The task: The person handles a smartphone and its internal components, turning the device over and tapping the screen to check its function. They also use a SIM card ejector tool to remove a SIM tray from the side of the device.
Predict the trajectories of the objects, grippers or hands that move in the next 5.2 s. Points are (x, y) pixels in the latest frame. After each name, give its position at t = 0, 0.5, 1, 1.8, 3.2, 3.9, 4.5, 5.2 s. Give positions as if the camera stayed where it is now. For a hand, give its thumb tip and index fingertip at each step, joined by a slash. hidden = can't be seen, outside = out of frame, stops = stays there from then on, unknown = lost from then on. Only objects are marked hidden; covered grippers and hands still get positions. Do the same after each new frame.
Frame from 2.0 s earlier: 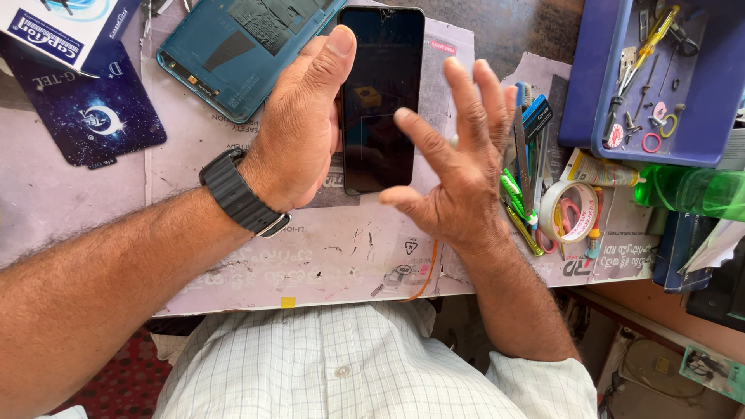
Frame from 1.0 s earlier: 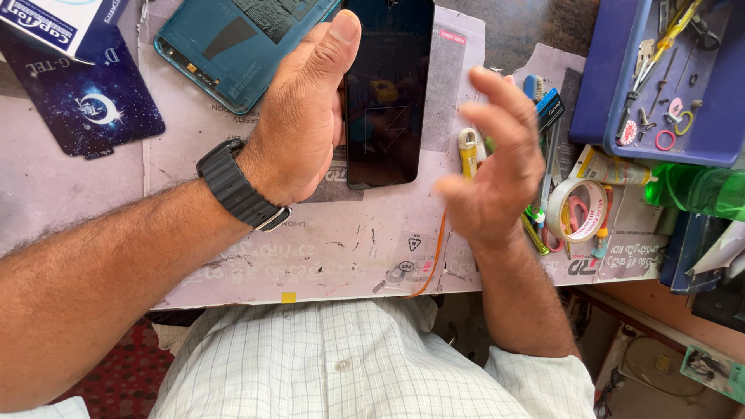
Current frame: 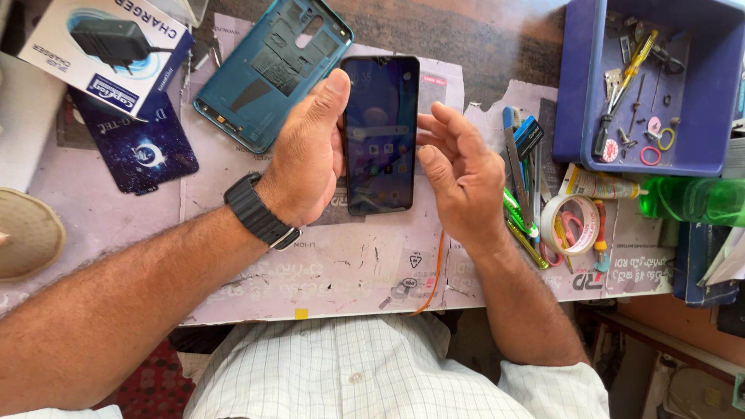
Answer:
black smartphone: (381, 135) (378, 134) (375, 129) (376, 131) (381, 132) (382, 132) (380, 127) (389, 165)
left hand: (334, 75)/(375, 91) (331, 70)/(371, 87) (329, 73)/(360, 97) (331, 73)/(356, 100) (334, 71)/(362, 95) (334, 68)/(370, 81) (331, 70)/(366, 79) (348, 110)/(369, 130)
right hand: (423, 150)/(436, 106) (377, 198)/(409, 153) (351, 244)/(360, 162) (352, 236)/(378, 136) (459, 163)/(467, 115) (463, 162)/(463, 118) (472, 162)/(465, 120) (459, 187)/(460, 154)

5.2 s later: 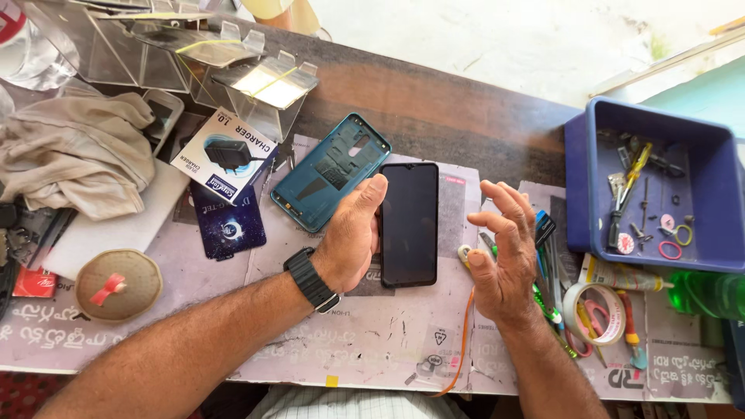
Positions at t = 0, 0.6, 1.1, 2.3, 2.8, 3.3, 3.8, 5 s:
black smartphone: (409, 225) (406, 204) (410, 190) (406, 193) (404, 194) (409, 182) (416, 183) (399, 185)
left hand: (374, 178)/(391, 194) (373, 157)/(394, 172) (372, 147)/(400, 147) (367, 147)/(387, 163) (365, 148)/(388, 159) (371, 134)/(399, 141) (403, 160)/(439, 161) (359, 142)/(428, 154)
right hand: (470, 245)/(471, 216) (469, 232)/(470, 200) (471, 244)/(460, 215) (471, 263)/(456, 217) (467, 258)/(455, 216) (412, 258)/(459, 179) (408, 249)/(390, 221) (416, 245)/(442, 177)

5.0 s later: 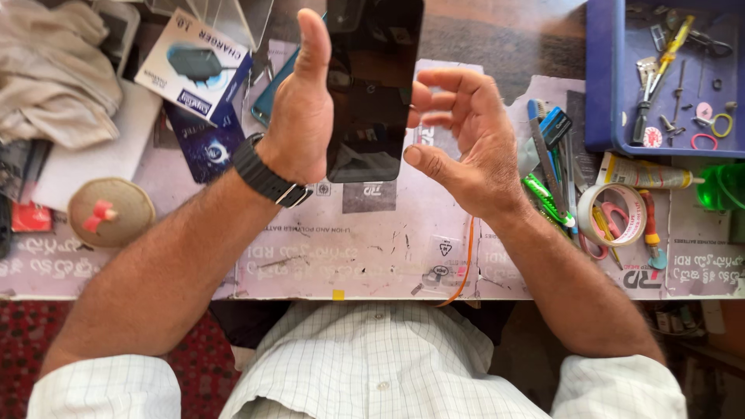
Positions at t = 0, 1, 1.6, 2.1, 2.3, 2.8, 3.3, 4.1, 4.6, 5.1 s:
black smartphone: (370, 81) (358, 71) (349, 67) (345, 65) (345, 65) (342, 70) (346, 73) (366, 96) stops
left hand: (303, 16)/(407, 48) (280, 23)/(392, 37) (267, 15)/(381, 21) (262, 11)/(383, 18) (264, 13)/(382, 21) (258, 1)/(381, 10) (278, 29)/(384, 30) (295, 23)/(401, 56) (303, 30)/(402, 53) (302, 29)/(402, 53)
right hand: (403, 157)/(430, 79) (393, 223)/(397, 157) (384, 238)/(376, 165) (386, 236)/(383, 165) (384, 237)/(381, 167) (377, 232)/(375, 164) (381, 229)/(387, 166) (391, 227)/(405, 162) (388, 218)/(393, 135) (401, 212)/(420, 121)

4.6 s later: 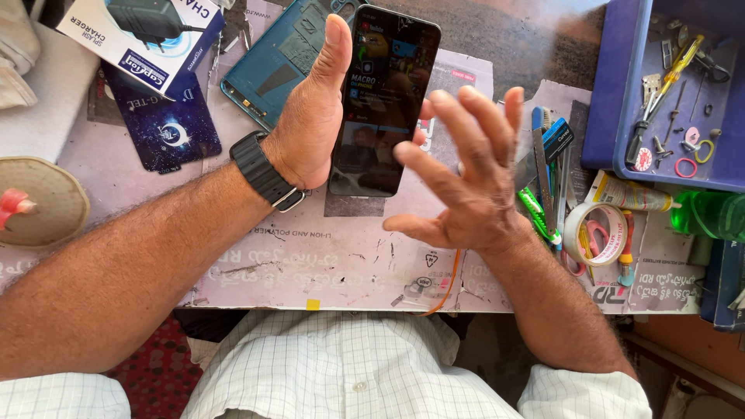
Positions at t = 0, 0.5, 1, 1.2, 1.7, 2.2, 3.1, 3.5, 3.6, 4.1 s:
left hand: (327, 21)/(418, 60) (329, 20)/(418, 60) (329, 14)/(419, 62) (331, 16)/(421, 60) (327, 19)/(417, 61) (326, 19)/(418, 61) (326, 19)/(417, 63) (323, 36)/(411, 61) (324, 36)/(410, 64) (329, 39)/(409, 70)
right hand: (384, 228)/(399, 144) (398, 223)/(430, 133) (402, 223)/(434, 135) (402, 224)/(434, 135) (404, 224)/(436, 136) (405, 225)/(437, 136) (405, 224)/(436, 137) stops

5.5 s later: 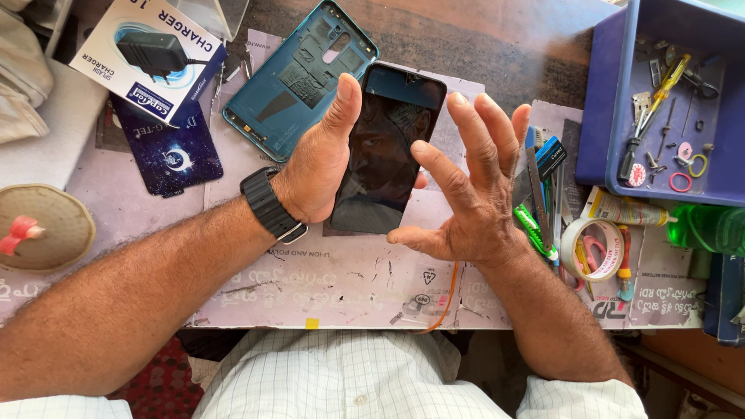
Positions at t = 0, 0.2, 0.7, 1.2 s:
right hand: (389, 242)/(416, 145) (389, 241)/(418, 145) (446, 217)/(458, 136) (472, 209)/(470, 135)

